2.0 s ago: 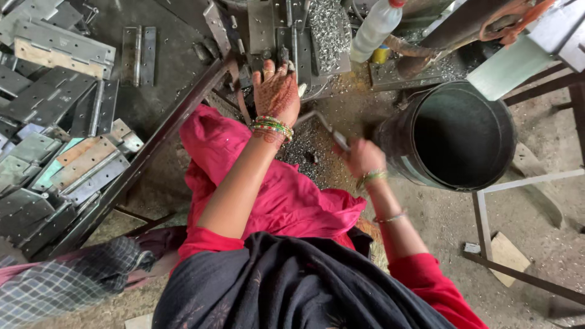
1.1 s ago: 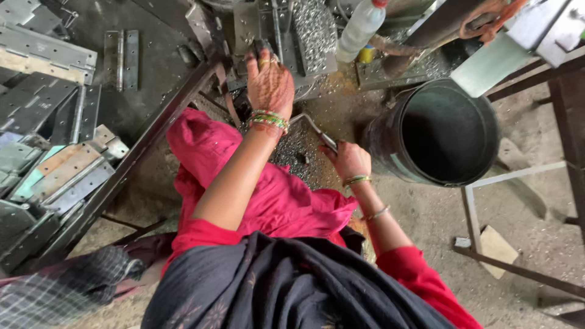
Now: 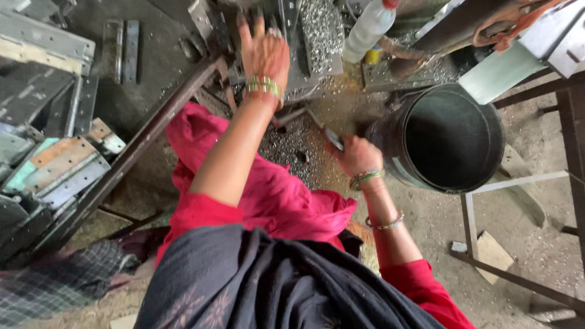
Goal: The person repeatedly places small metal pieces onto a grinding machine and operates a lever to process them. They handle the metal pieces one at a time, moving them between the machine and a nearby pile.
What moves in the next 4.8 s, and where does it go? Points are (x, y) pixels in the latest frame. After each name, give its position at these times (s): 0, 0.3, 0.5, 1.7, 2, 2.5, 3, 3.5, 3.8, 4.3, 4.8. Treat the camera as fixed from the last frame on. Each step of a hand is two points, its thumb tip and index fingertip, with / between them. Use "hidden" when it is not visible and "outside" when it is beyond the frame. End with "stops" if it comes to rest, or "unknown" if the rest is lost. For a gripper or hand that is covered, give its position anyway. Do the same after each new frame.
dark steel hinge: (279, 18) (278, 14) (273, 3) (276, 24) (278, 37) (280, 36) (279, 29) (278, 29) (278, 27) (277, 22) (274, 11)
left hand: (277, 37)/(272, 36) (277, 32)/(271, 23) (272, 38)/(271, 22) (297, 50)/(285, 40) (295, 74)/(278, 65) (283, 65)/(278, 60) (283, 68)/(273, 64) (278, 66)/(270, 65) (279, 72)/(272, 73) (280, 59)/(276, 60) (271, 30)/(266, 19)
right hand: (326, 145)/(344, 148) (318, 149)/(333, 152) (325, 134)/(342, 133) (321, 138)/(335, 130) (321, 139)/(339, 131) (323, 145)/(344, 142) (320, 146)/(337, 144) (319, 144)/(336, 143) (320, 139)/(335, 137) (323, 140)/(339, 140) (324, 145)/(340, 146)

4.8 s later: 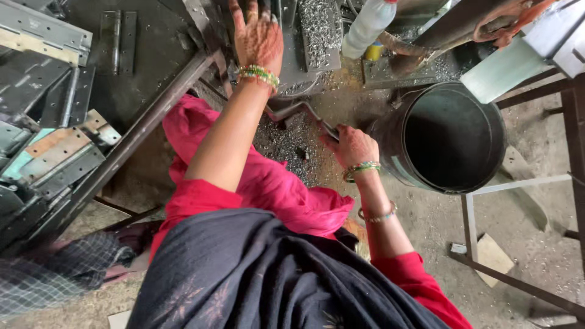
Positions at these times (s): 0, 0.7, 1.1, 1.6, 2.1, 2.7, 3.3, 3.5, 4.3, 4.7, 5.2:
bent metal lever with red handle: (315, 117) (306, 105) (307, 103) (307, 102) (303, 103) (313, 129) (313, 119) (311, 121) (321, 104) (313, 75) (313, 75)
dark steel hinge: (277, 9) outside outside outside outside outside hidden hidden hidden hidden hidden
steel hinge with shiny pin: (117, 42) (105, 20) (105, 32) (102, 38) (258, 50) (276, 39) (279, 31) (278, 24) (279, 22) (267, 6) (267, 6)
left hand: (273, 27)/(268, 17) (138, 41)/(127, 35) (112, 50)/(104, 52) (98, 36)/(91, 37) (260, 80)/(262, 61) (282, 75)/(274, 66) (282, 71)/(275, 74) (278, 62)/(273, 62) (286, 87)/(278, 67) (306, 158)/(313, 155) (302, 170)/(310, 164)
right hand: (323, 144)/(339, 146) (323, 108)/(335, 108) (326, 106)/(337, 111) (325, 111)/(336, 112) (319, 111)/(333, 110) (314, 147)/(329, 149) (320, 139)/(339, 140) (314, 143)/(331, 146) (333, 124)/(350, 118) (221, 169)/(222, 159) (243, 151)/(238, 153)

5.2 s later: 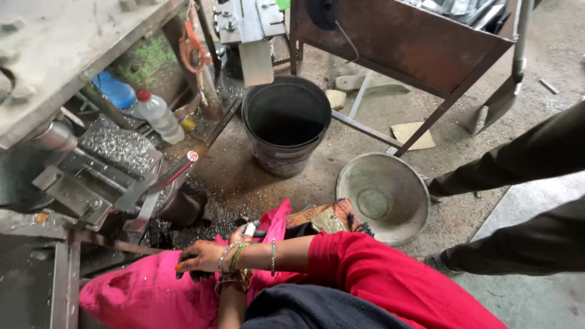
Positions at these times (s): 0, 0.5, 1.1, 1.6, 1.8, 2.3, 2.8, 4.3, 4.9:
left hand: (251, 233)/(252, 223) (255, 226)/(255, 219) (254, 227)/(259, 219) (254, 223)/(258, 218) (253, 223)/(258, 216) (254, 221)/(259, 216) (255, 227)/(259, 221) (236, 214)/(242, 209) (229, 250)/(236, 245)
right hand: (178, 269)/(179, 274) (183, 272)/(185, 271) (181, 277)/(183, 276) (180, 284)/(182, 285) (182, 282)/(184, 284) (181, 283)/(184, 285) (179, 291)/(182, 289) (170, 312)/(174, 309) (178, 272)/(182, 269)

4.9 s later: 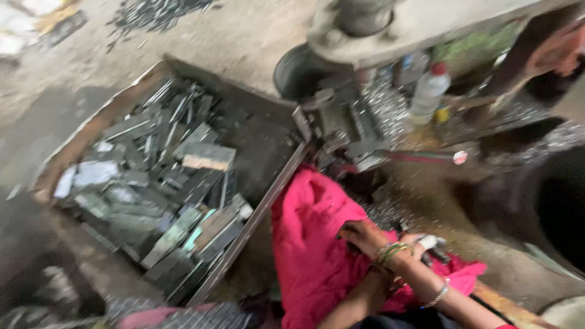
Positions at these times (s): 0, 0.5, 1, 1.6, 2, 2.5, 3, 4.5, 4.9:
bent metal lever with red handle: (411, 156) (411, 156) (411, 156) (411, 156) (411, 156) (411, 156) (411, 156) (390, 199) (396, 205)
steel hinge with shiny pin: (358, 119) (358, 119) (358, 119) hidden hidden hidden hidden (349, 146) (352, 136)
left hand: (380, 252)/(387, 252) (373, 238)/(381, 240) (362, 224)/(372, 225) (402, 216)/(412, 220) (416, 233)/(415, 239) (403, 225)/(412, 231) (388, 225)/(396, 230) (355, 164)/(346, 154) (353, 151)/(348, 147)
right hand: (342, 233)/(342, 233) (290, 269)/(290, 270) (333, 256)/(334, 256) (494, 317)/(510, 323) outside/(490, 313) (471, 320)/(472, 308) (448, 228)/(461, 204) (406, 214)/(416, 208) (406, 223)/(418, 220)

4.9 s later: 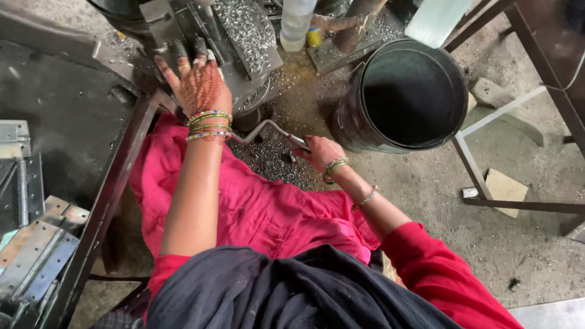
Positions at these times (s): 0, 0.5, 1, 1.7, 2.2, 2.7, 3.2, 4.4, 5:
bent metal lever with red handle: (280, 131) (278, 136) (277, 111) (268, 119) (285, 132) (284, 130) (279, 133) (260, 120) (263, 122)
steel hinge with shiny pin: (207, 41) (192, 41) (212, 94) (216, 83) (219, 63) (213, 53) (198, 41) (210, 45) (210, 45)
grey steel hinge: (13, 133) (13, 133) (13, 133) (13, 133) (13, 133) (13, 133) (13, 133) outside (110, 105)
left hand: (214, 65)/(208, 58) (188, 69)/(181, 58) (215, 116)/(215, 115) (238, 105)/(217, 92) (239, 95)/(217, 79) (221, 76)/(212, 67) (204, 60)/(199, 55) outside (97, 125)/(93, 109)
right hand: (291, 151)/(304, 144) (292, 156)/(306, 155) (277, 111)/(291, 101) (280, 110)/(296, 108) (294, 155)/(308, 151) (293, 149)/(312, 144) (296, 154)/(313, 145) (280, 107)/(297, 107) (280, 106)/(297, 110)

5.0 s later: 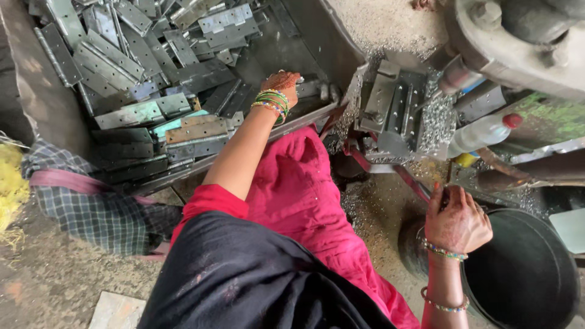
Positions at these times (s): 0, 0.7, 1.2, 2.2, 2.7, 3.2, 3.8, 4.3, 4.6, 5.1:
bent metal lever with red handle: (411, 183) (409, 181) (410, 186) (434, 207) (434, 207) (434, 207) (410, 199) (399, 205) (400, 204) (399, 195)
grey steel hinge: (308, 88) (302, 89) (302, 70) (329, 102) stops
steel hinge with beige face: hidden hidden (289, 82) (429, 231) (420, 229) (472, 200) (456, 158) (438, 135) (435, 134) (428, 120)
left hand: (290, 91)/(295, 81) (288, 102)/(286, 70) (291, 87)/(285, 77) (367, 209)/(369, 193) (364, 212)/(370, 196) (384, 203)/(405, 190) (405, 177)/(414, 158) (395, 154)/(392, 143) (396, 150)/(390, 140) (396, 133)/(393, 125)
right hand: (441, 184)/(447, 197) (435, 185)/(443, 200) (425, 202)/(437, 210) (379, 238)/(389, 206) (386, 235)/(385, 211) (428, 207)/(424, 188) (415, 218)/(425, 216) (397, 226)/(408, 230) (402, 226)/(414, 231) (400, 227)/(414, 230)

